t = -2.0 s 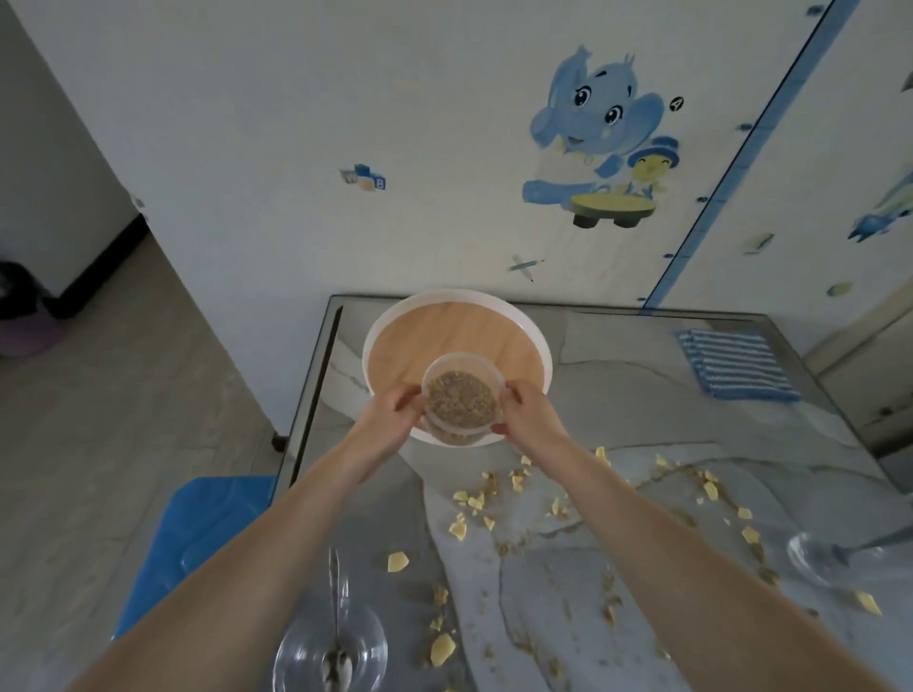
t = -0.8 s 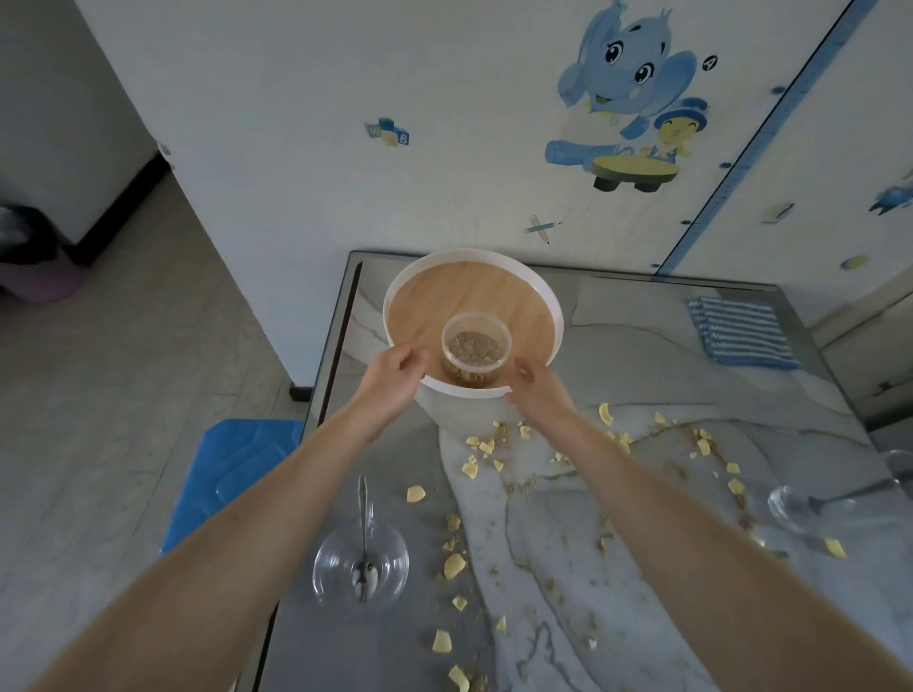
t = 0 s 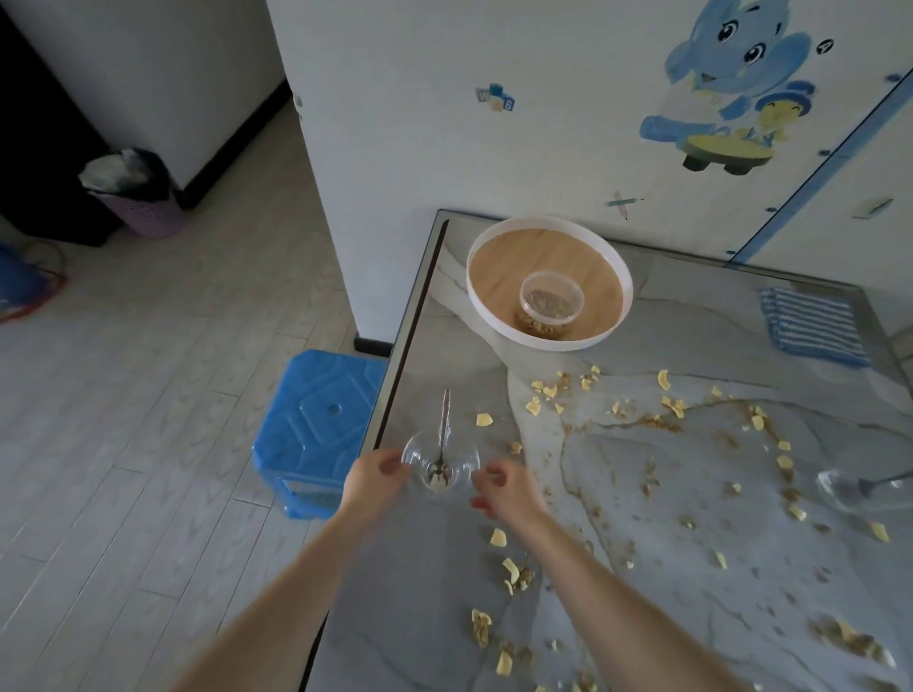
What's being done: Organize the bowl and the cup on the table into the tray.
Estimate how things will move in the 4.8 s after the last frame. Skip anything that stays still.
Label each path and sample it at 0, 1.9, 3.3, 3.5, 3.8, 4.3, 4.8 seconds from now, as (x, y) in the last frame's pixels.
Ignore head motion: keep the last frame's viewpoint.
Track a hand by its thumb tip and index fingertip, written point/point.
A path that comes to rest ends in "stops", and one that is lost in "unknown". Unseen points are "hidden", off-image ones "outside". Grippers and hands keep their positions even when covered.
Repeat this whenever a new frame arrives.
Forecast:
glass bowl with spoon: (441, 465) (493, 260) stops
handled glass cup with spoon: hidden hidden outside outside outside (644, 590) (618, 374)
left hand: (409, 466)/(418, 460) (491, 316)/(481, 313) outside/(681, 682) outside outside (625, 546)/(625, 542) (513, 354)/(512, 362)
right hand: (469, 472)/(477, 478) (512, 266)/(509, 264) outside outside outside (687, 594)/(672, 573) (651, 375)/(637, 381)

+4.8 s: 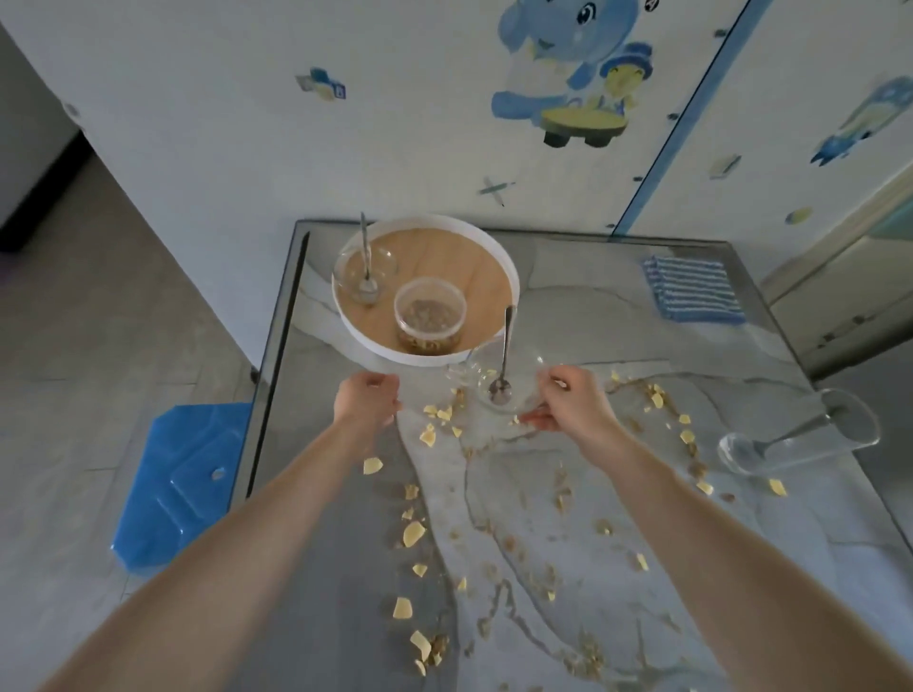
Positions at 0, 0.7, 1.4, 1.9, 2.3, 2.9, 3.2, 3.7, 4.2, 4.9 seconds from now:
handled glass cup with spoon: (506, 377) (487, 264) (485, 273) stops
tall glass with long spoon: (796, 437) (796, 437) (796, 437) (796, 437) (796, 437) (796, 437) (794, 421) (750, 393) (575, 332) (414, 289)
left hand: (392, 374)/(394, 382) (381, 342)/(374, 347) (383, 341)/(372, 343) (387, 330)/(369, 329) (449, 372)/(455, 382) (726, 471)/(700, 444) (777, 465)/(739, 420) (735, 430)/(709, 387) (562, 377)/(544, 336) (411, 332)/(396, 299)
right hand: (539, 372)/(527, 380) (514, 270)/(510, 270) (509, 279)/(506, 284) (543, 295)/(537, 296) (632, 417)/(627, 406) (829, 458)/(866, 440) (793, 426)/(825, 392) (756, 391)/(776, 370) (565, 332)/(591, 311) (388, 284)/(417, 258)

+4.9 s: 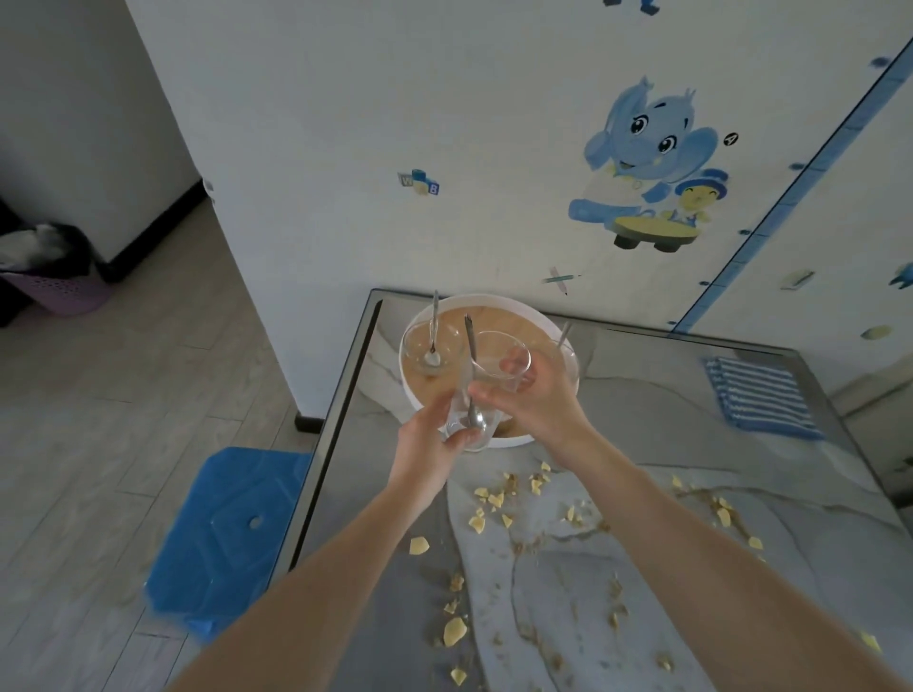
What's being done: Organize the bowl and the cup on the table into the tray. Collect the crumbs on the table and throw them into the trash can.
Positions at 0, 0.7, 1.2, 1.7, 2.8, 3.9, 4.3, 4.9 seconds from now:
tall glass with long spoon: (489, 385) (482, 300) (498, 284) (496, 304) stops
handful of yellow and brown crumbs: (492, 502) (492, 502) (492, 502) (492, 502) (492, 502) (493, 522) (500, 515) (455, 559)
left hand: (480, 425)/(468, 390) (456, 412)/(425, 382) (451, 411)/(426, 394) (448, 415)/(417, 383) (433, 397)/(424, 400) (404, 491)/(420, 498) (439, 513)/(467, 529) (455, 528)/(475, 534)
right hand: (469, 381)/(498, 357) (472, 281)/(501, 260) (485, 265)/(519, 249) (481, 287)/(515, 274) (528, 322)/(526, 318) (482, 510)/(477, 508) (481, 503)/(478, 498) (521, 500)/(510, 488)

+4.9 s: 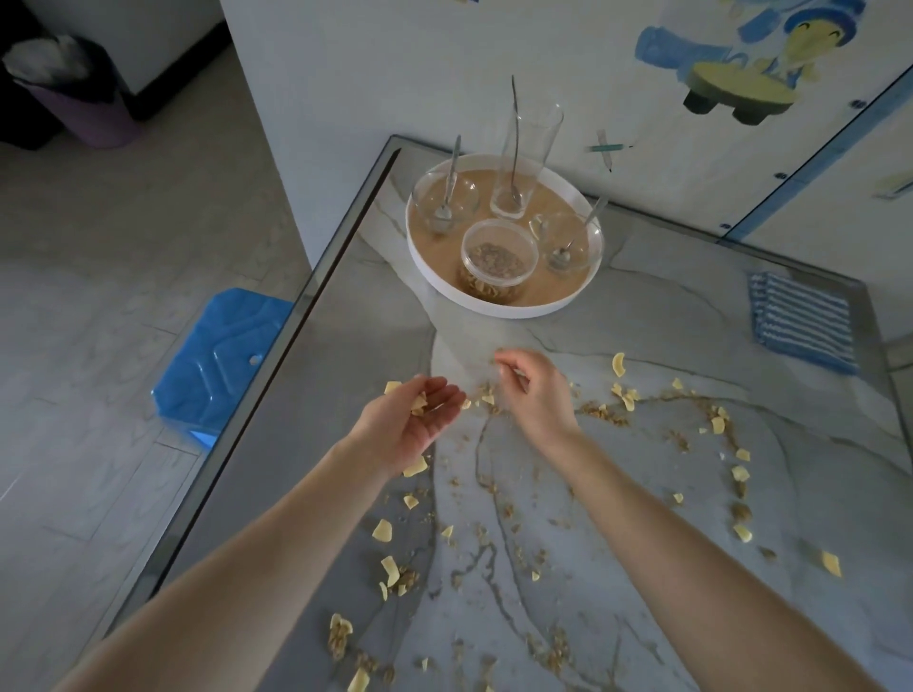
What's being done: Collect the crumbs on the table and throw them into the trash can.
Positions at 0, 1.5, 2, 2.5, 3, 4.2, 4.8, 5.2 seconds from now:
handful of yellow and brown crumbs: (421, 404) (383, 466) (355, 447) (336, 466) (329, 478) (344, 511) (320, 537) (349, 568)
left hand: (427, 378)/(445, 385) (387, 431)/(413, 434) (362, 415)/(387, 424) (342, 431)/(367, 440) (336, 442)/(360, 454) (360, 477)/(382, 489) (333, 497)/(357, 509) (360, 521)/(382, 535)
right hand: (501, 363)/(493, 352) (389, 446)/(380, 422) (404, 378)/(387, 360) (402, 471)/(408, 440) (387, 505)/(389, 469) (402, 477)/(396, 464) (409, 557)/(406, 547) (357, 557)/(354, 533)

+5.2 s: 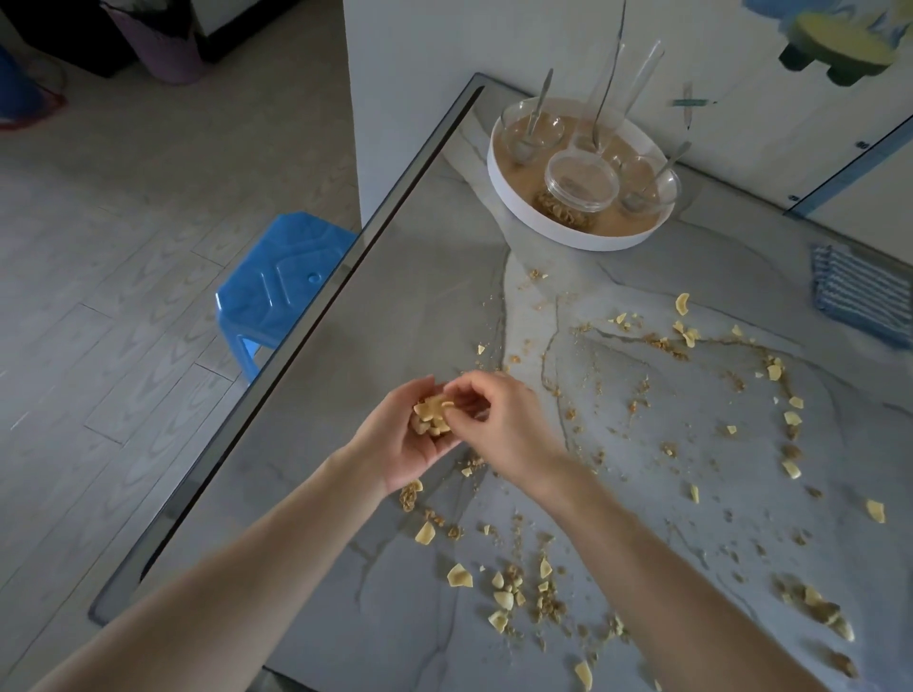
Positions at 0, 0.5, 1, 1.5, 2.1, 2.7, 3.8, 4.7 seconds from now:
handful of yellow and brown crumbs: (432, 417) (388, 421) (361, 457) (376, 488) (322, 473) (337, 494) (383, 514) (417, 522)
left hand: (442, 382)/(465, 393) (393, 383)/(418, 389) (366, 414)/(390, 424) (384, 449)/(406, 459) (324, 427)/(343, 439) (348, 445)/(369, 453) (393, 471)/(413, 484) (425, 481)/(447, 497)
right hand: (445, 403)/(441, 385) (420, 491)/(419, 456) (417, 497)/(414, 491) (431, 453)/(424, 439) (398, 497)/(403, 490) (333, 468)/(338, 456) (406, 489)/(399, 482) (506, 570)/(498, 565)

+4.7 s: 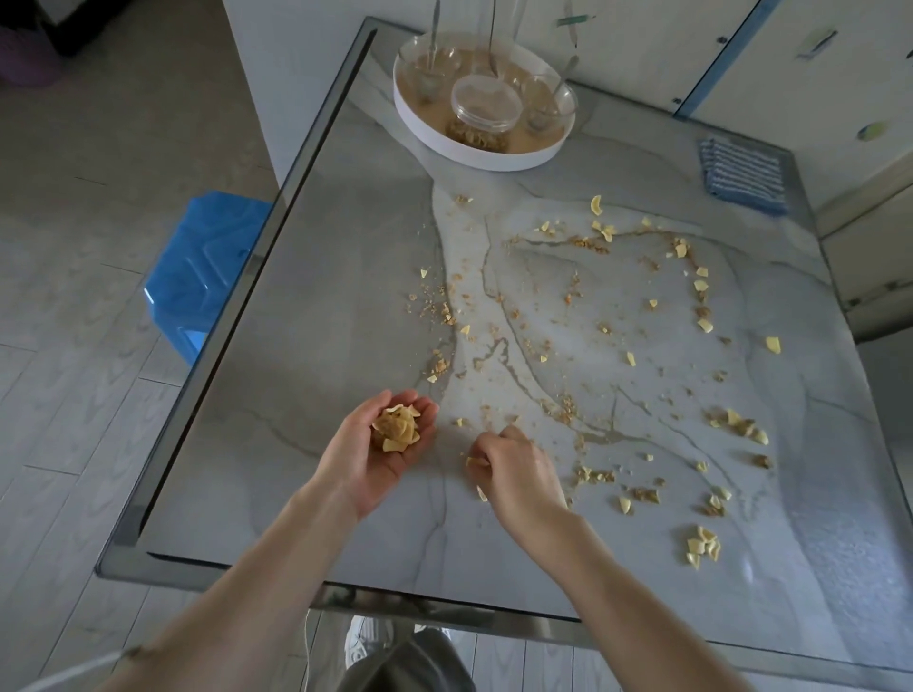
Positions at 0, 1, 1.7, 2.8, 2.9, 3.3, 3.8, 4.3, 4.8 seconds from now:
handful of yellow and brown crumbs: (397, 427) (445, 424) (448, 421) (429, 413) (437, 416) (491, 429) (517, 429) (585, 449) (635, 451)
left hand: (397, 392)/(419, 398) (443, 390)/(469, 395) (448, 388)/(472, 393) (425, 379)/(448, 382) (435, 384)/(457, 387) (491, 396)/(515, 402) (515, 397)/(542, 405) (578, 414)/(600, 420) (631, 417)/(660, 425)
right hand: (484, 455)/(477, 455) (473, 495)/(499, 428) (516, 437)/(506, 434) (500, 431)/(494, 439) (495, 410)/(487, 417) (577, 454)/(572, 448) (574, 479)/(564, 477) (606, 436)/(594, 415) (679, 539)/(694, 483)

